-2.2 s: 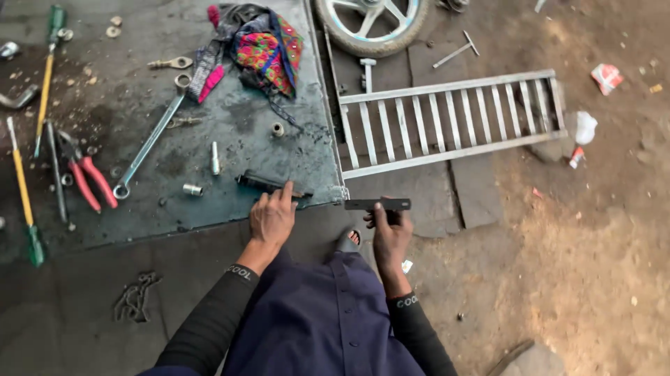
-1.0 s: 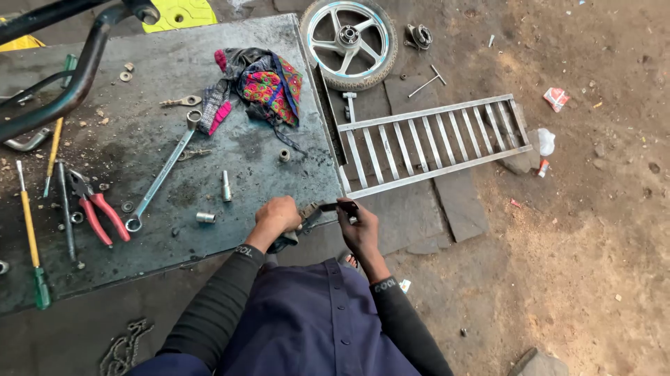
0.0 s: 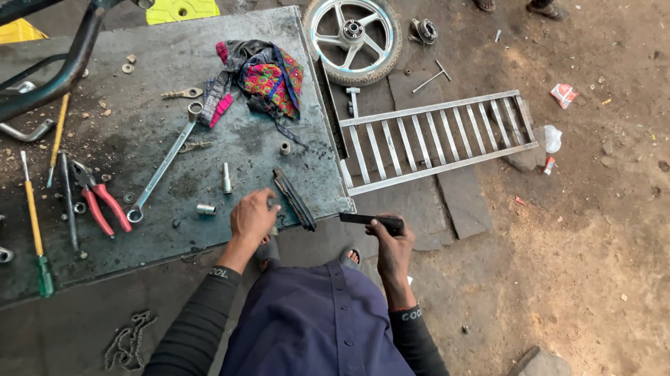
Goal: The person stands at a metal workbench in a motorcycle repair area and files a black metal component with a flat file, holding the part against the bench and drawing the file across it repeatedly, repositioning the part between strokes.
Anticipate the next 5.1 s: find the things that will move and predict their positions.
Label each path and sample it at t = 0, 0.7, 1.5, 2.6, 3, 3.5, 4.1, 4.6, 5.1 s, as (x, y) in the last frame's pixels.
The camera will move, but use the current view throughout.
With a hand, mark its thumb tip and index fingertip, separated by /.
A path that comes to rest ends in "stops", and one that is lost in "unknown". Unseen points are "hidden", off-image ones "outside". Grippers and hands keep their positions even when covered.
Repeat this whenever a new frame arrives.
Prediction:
flat metal file: (371, 220) (358, 220) (334, 198) (329, 199) (326, 201) (324, 206) (331, 196) (333, 196) (336, 192)
left hand: (278, 207)/(272, 194) (287, 190)/(278, 183) (292, 204)/(287, 192) (292, 208)/(281, 199) (295, 209)/(279, 208) (291, 207)/(277, 206) (297, 209)/(279, 203) (293, 205)/(281, 203) (292, 205)/(281, 202)
right hand: (375, 222)/(378, 217) (363, 223)/(365, 219) (338, 200)/(338, 191) (335, 208)/(334, 195) (330, 204)/(329, 192) (329, 211)/(325, 198) (337, 204)/(334, 190) (346, 212)/(332, 187) (341, 195)/(335, 187)

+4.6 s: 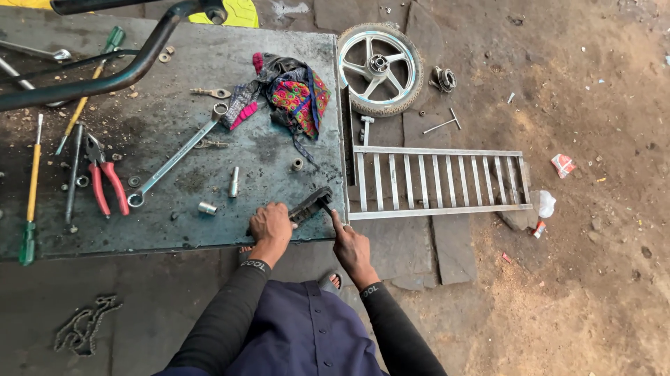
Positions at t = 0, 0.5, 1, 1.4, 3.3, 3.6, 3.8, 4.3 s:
flat metal file: (334, 218) (337, 214) (331, 217) (332, 215) (310, 220) (312, 217) (334, 227) (352, 251)
long black metal component: (299, 212) (301, 209) (300, 210) (300, 206) hidden hidden hidden (281, 207)
right hand: (343, 236)/(334, 210) (341, 218)/(336, 209) (335, 229)/(333, 212) (338, 224)/(337, 209) (314, 232)/(310, 218) (320, 225)/(316, 219) (339, 239)/(339, 226) (356, 263)/(354, 251)

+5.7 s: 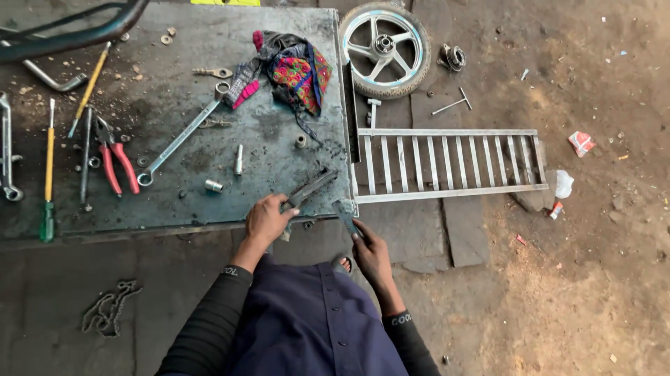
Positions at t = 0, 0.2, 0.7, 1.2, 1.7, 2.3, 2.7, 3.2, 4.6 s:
flat metal file: (349, 222) (333, 216) (313, 212) (314, 210) (313, 212) (341, 208) (357, 216) (374, 217) (349, 168)
left hand: (297, 210)/(286, 197) (291, 207)/(280, 197) (285, 207)/(277, 199) (285, 208)/(276, 201) (283, 210)/(274, 202) (278, 209)/(263, 212) (292, 217)/(271, 196) (293, 214)/(285, 203) (303, 220)/(291, 213)
right hand: (354, 236)/(352, 222) (340, 227)/(338, 212) (321, 228)/(315, 207) (324, 226)/(319, 206) (325, 230)/(319, 210) (348, 223)/(348, 208) (362, 231)/(363, 216) (383, 230)/(382, 222) (366, 175)/(350, 165)

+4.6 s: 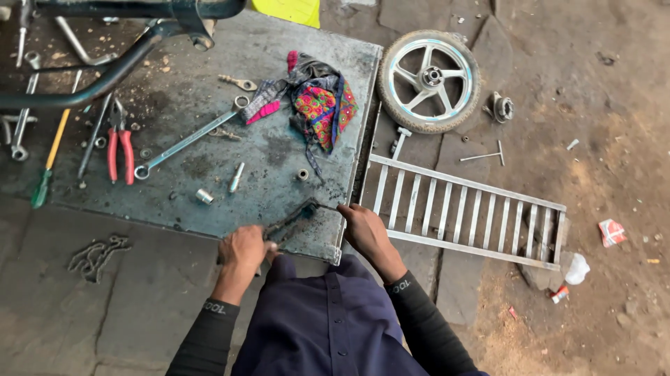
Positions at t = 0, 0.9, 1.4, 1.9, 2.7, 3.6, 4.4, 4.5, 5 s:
flat metal file: (336, 209) (318, 207) (340, 210) (336, 213) (341, 220) (337, 214) (340, 216) (339, 215) (371, 243)
left hand: (277, 245)/(269, 234) (305, 214)/(304, 216) (308, 205)/(307, 213) (309, 211)/(309, 214) (311, 225)/(311, 209) (309, 222)/(309, 212) stops
right hand: (351, 221)/(338, 207) (327, 209)/(326, 209) (351, 216)/(347, 208) (352, 224)/(341, 208) (361, 231)/(347, 216) (354, 218)/(342, 209) (360, 221)/(343, 210) (360, 221)/(343, 210) (383, 250)/(376, 237)

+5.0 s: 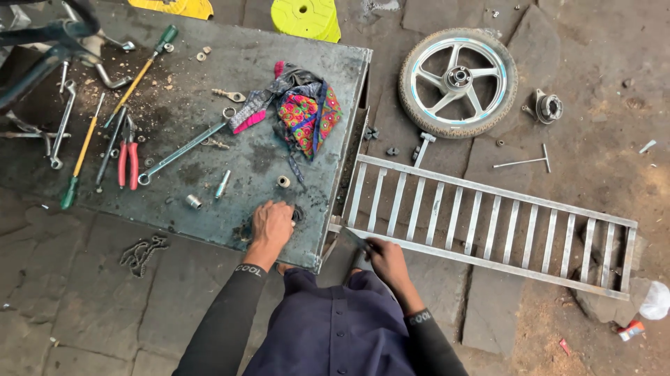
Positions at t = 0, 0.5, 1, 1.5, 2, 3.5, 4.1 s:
flat metal file: (359, 241) (346, 243) (321, 220) (328, 219) (319, 215) (327, 205) (309, 203)
long black metal component: (273, 221) (273, 220) (275, 220) (276, 219) (277, 220) (288, 218) (279, 214)
left hand: (290, 222)/(290, 211) (289, 221)/(290, 208) (291, 218)/(292, 207) (292, 221)/(291, 207) (292, 218)/(292, 207) (291, 209)/(291, 213) (291, 206)/(291, 207)
right hand: (371, 248)/(365, 235) (353, 248)/(345, 237) (336, 236)/(326, 219) (343, 240)/(332, 218) (332, 235)/(322, 211) (341, 215)/(323, 202) (325, 218)/(314, 202)

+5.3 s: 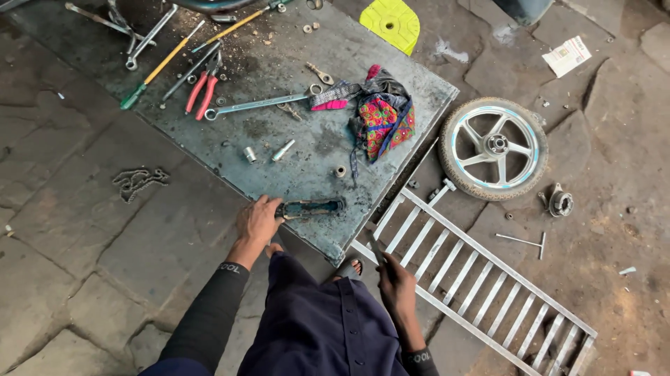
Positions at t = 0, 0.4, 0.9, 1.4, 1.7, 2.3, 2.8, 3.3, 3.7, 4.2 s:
flat metal file: (377, 250) (341, 217) (354, 205) (351, 193) (345, 193) (346, 188) (356, 196) (356, 200) (339, 200) (334, 200)
left hand: (282, 221)/(280, 197) (288, 226)/(284, 209) (285, 229)/(281, 211) (284, 218)/(283, 194) (284, 214)/(284, 192) (282, 212)/(283, 192) (277, 203)/(286, 189) (285, 206)/(288, 191) stops
right hand: (385, 267)/(385, 251) (347, 230)/(347, 215) (358, 218)/(361, 205) (357, 190)/(359, 189) (349, 190)/(351, 192) (352, 185)/(355, 188) (363, 190)/(366, 193) (363, 194)/(366, 198) (346, 195)/(349, 197) (342, 195)/(344, 197)

